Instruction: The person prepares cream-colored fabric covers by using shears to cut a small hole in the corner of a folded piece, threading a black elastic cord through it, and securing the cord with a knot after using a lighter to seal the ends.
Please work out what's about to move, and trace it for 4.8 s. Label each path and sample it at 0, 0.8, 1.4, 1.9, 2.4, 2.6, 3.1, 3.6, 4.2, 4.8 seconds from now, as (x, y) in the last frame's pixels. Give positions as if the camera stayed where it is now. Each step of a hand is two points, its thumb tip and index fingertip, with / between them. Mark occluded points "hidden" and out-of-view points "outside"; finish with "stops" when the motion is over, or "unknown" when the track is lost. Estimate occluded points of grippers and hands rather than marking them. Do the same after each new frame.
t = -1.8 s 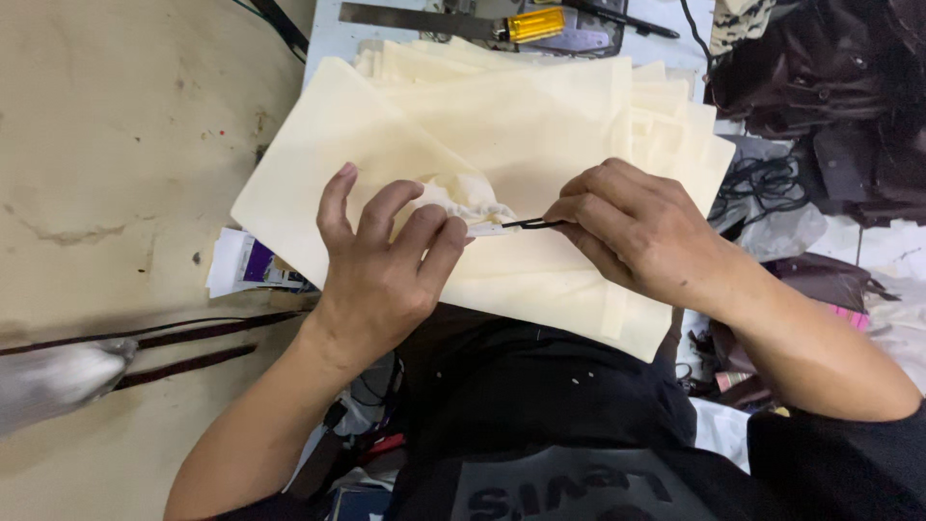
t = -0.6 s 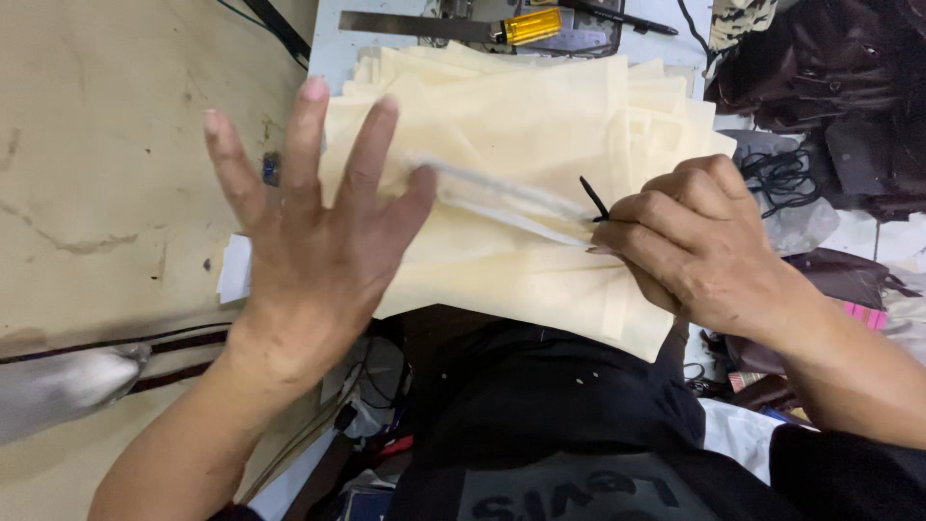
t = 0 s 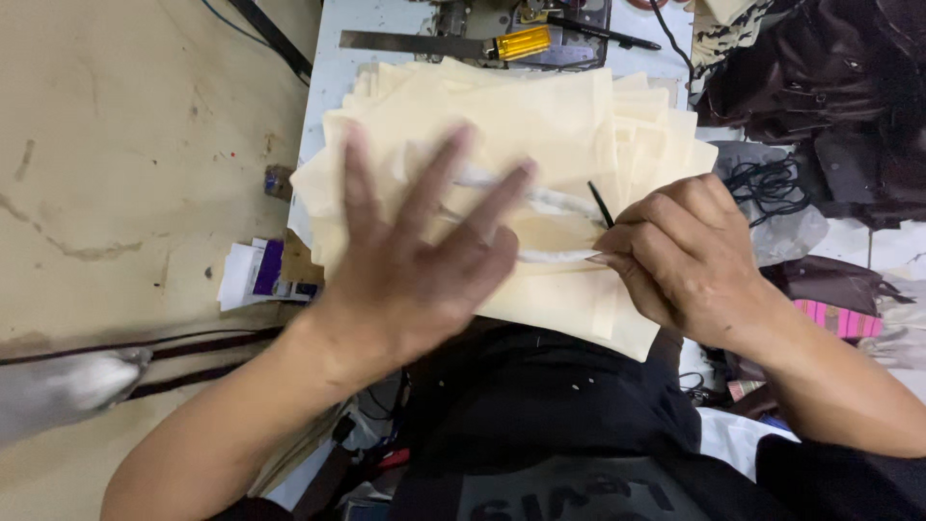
cream fabric drawstring bag: (528, 217) (479, 160) (473, 148) (497, 138) (499, 173) (504, 179) (500, 181) (477, 205) (488, 183) (465, 196)
black drawstring cord: (602, 207) (611, 272) (595, 203) hidden hidden hidden hidden (584, 241) (632, 225) (615, 247)
left hand: (505, 241)/(492, 245) (484, 295)/(484, 298) (467, 269)/(476, 273) (409, 262)/(470, 218) (416, 216)/(430, 234) (379, 230)/(477, 204) (394, 193)/(407, 218) (399, 211)/(403, 208) (348, 185)/(403, 182) (317, 185)/(349, 221)
right hand: (601, 245)/(610, 241) (575, 217)/(558, 105) (592, 131)/(588, 46) (558, 219)/(561, 230) (603, 218)/(598, 217) (597, 228)/(592, 228) (611, 217)/(610, 224) (562, 274)/(569, 259) (613, 233)/(628, 213) (649, 254)/(645, 252)

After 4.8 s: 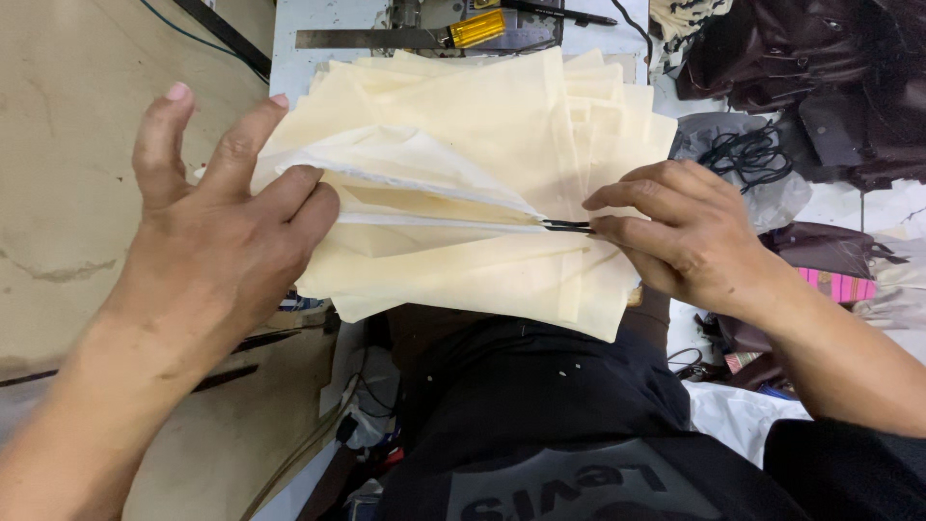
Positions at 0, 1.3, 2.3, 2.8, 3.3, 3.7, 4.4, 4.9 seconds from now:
cream fabric drawstring bag: (405, 185) (384, 201) (424, 147) (449, 213) (448, 185) (458, 270) (416, 244) (414, 262)
black drawstring cord: (567, 226) (529, 217) hidden hidden hidden hidden (552, 108) (524, 120)
left hand: (251, 185)/(289, 219) (406, 243)/(415, 269) (418, 253)/(438, 243) unknown
right hand: (600, 230)/(598, 229) (523, 275)/(526, 227) (531, 233)/(528, 208) (712, 202)/(667, 196) outside (503, 182)/(505, 125) (530, 155)/(521, 133) (525, 137)/(509, 119)

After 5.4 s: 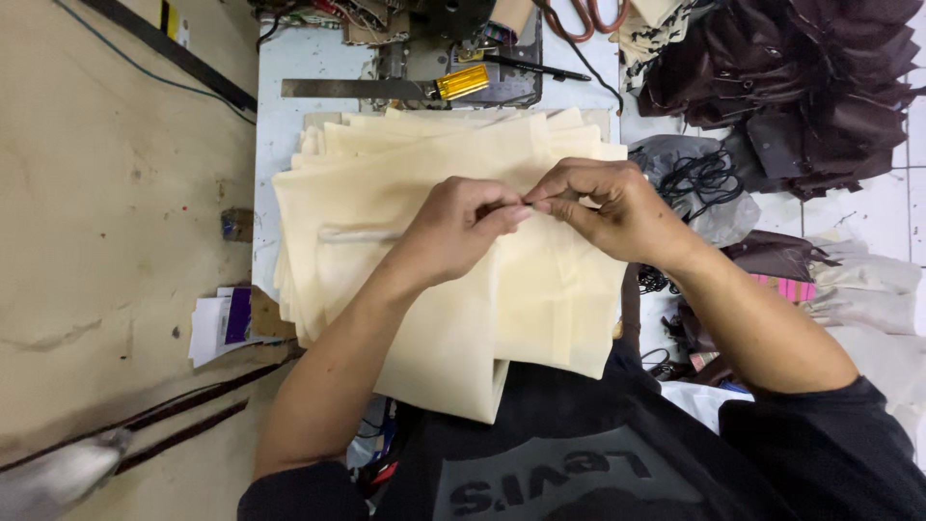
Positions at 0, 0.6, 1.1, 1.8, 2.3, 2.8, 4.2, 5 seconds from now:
cream fabric drawstring bag: (434, 326) (405, 352) (414, 338) (420, 347) (414, 346) (415, 348) (402, 343) (380, 344)
black drawstring cord: (527, 204) (466, 222) (468, 205) (476, 219) (466, 219) (463, 224) (446, 206) (432, 200)
long black cord: hidden (548, 223) (552, 205) (567, 214) (561, 217) (559, 220) (539, 209) (509, 217)
red-handled shears: (583, 16) (570, 19) (609, 254) (559, 299) (547, 299) (543, 303) outside (569, 6)
yellow lighter: (459, 84) (459, 84) (459, 84) (459, 84) (459, 84) (459, 84) (459, 84) (431, 54)
left hand: (522, 217)/(525, 216) (466, 224)/(462, 233) (461, 210)/(457, 223) (477, 225)/(476, 233) (468, 226)/(468, 234) (466, 233)/(464, 241) (442, 215)/(444, 223) (425, 212)/(433, 216)
right hand: (533, 207)/(527, 205) (590, 11)/(595, 12) (638, 248)/(610, 243) (571, 324)/(541, 320) (558, 325)/(528, 316) (549, 324)/(521, 320) outside (443, 70)/(443, 61)

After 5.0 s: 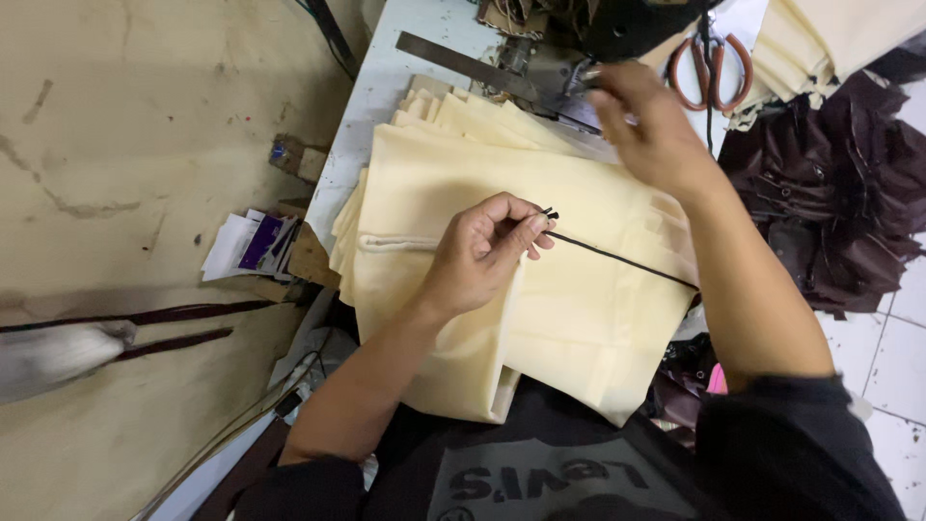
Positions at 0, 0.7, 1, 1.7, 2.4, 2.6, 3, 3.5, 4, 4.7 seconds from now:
cream fabric drawstring bag: (449, 333) (480, 350) (483, 355) (485, 358) (488, 357) (495, 354) (498, 350) (495, 353) (488, 361) (488, 366)
black drawstring cord: (550, 214) (594, 233) (600, 241) (599, 245) (601, 248) (606, 243) (624, 258) (622, 256) (616, 265) (614, 270)
long black cord: (622, 259) (617, 277) (618, 277) (615, 276) (616, 277) (601, 266) (618, 231) (640, 291) (635, 300) (640, 303)
yellow lighter: (590, 75) (626, 252) (618, 251) (613, 252) (655, 248) (638, 264) (657, 240) (656, 245) (637, 253) (657, 247)
left hand: (541, 224)/(542, 230) (580, 242)/(582, 247) (585, 248)/(587, 257) (585, 255)/(588, 261) (588, 257)/(591, 264) (594, 252)/(594, 264) (628, 267)/(628, 264) (615, 263)/(617, 275) (602, 272)/(593, 287) (599, 276)/(594, 289)
right hand: (595, 94)/(592, 85) (638, 224)/(606, 259) (618, 230)/(599, 266) (623, 230)/(607, 269) (601, 254)/(605, 246) (597, 274)/(599, 262) (614, 242)/(623, 250) (686, 217)/(631, 248) (644, 237)/(623, 271) (632, 253)/(633, 265)

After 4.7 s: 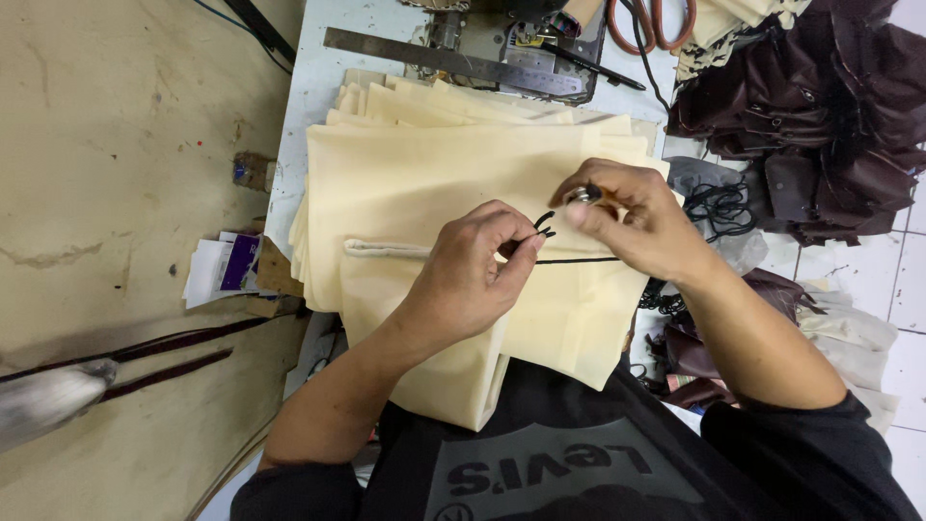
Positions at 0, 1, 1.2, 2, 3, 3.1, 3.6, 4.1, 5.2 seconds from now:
cream fabric drawstring bag: (434, 347) (326, 275) (265, 232) (364, 269) (376, 270) (374, 267) (387, 274) (377, 258) (419, 245)
black drawstring cord: (546, 232) hidden hidden (531, 182) (560, 228) (556, 222) (543, 221) (534, 235) (550, 214)
long black cord: (576, 260) (409, 166) (373, 130) (447, 153) stops
yellow lighter: (590, 200) (503, 60) stops
left hand: (532, 240)/(529, 254) (112, 16)/(200, 58) outside (518, 191)/(519, 197) (528, 245)/(530, 242) (526, 240)/(526, 232) (518, 239)/(515, 239) (514, 252)/(511, 252) (544, 224)/(534, 227)
right hand: (557, 210)/(564, 222) (549, 256)/(533, 234) (539, 229)/(528, 224) (519, 203)/(521, 171) (600, 219)/(603, 216) (597, 217)/(601, 214) (578, 215)/(577, 209) (566, 236)/(564, 225) (565, 244)/(560, 239)

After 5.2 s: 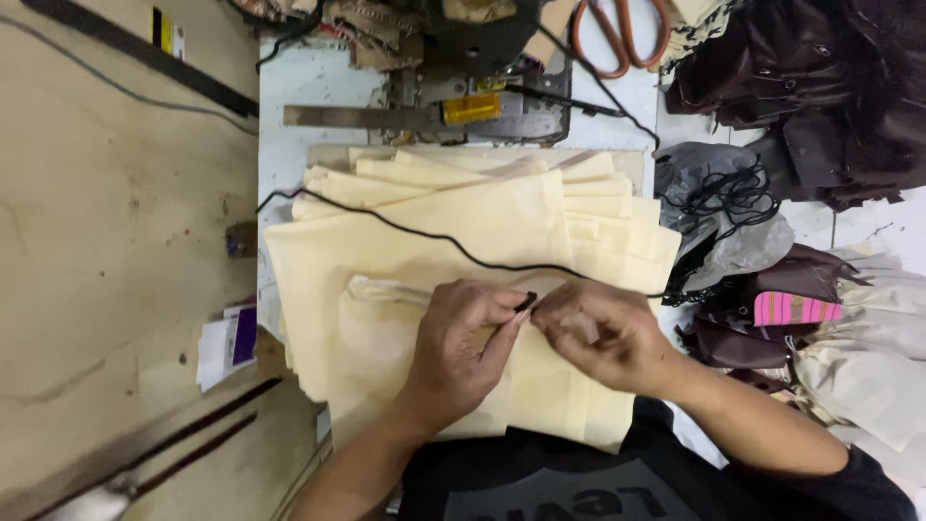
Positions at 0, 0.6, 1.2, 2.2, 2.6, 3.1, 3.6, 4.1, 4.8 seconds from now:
cream fabric drawstring bag: (391, 362) (373, 369) (387, 389) (389, 393) (392, 391) (404, 385) (401, 389) (388, 402) (379, 404)
black drawstring cord: (527, 301) (520, 320) (511, 336) (519, 317) (516, 319) (518, 316) (522, 312) (519, 326) (523, 346)
left hand: (522, 313)/(510, 322) (517, 327)/(508, 332) (525, 349)/(506, 316) (512, 324)/(518, 310) (514, 324)/(516, 315) (511, 326)/(524, 308) (518, 327)/(521, 306) (503, 339)/(507, 327) (503, 354)/(505, 348)
right hand: (548, 332)/(542, 326) (530, 339)/(524, 334) (527, 336)/(527, 334) (521, 303)/(521, 306) (532, 328)/(539, 313) (531, 321)/(531, 318) (532, 319)/(526, 316) (545, 320)/(540, 326) (528, 363)/(524, 331)

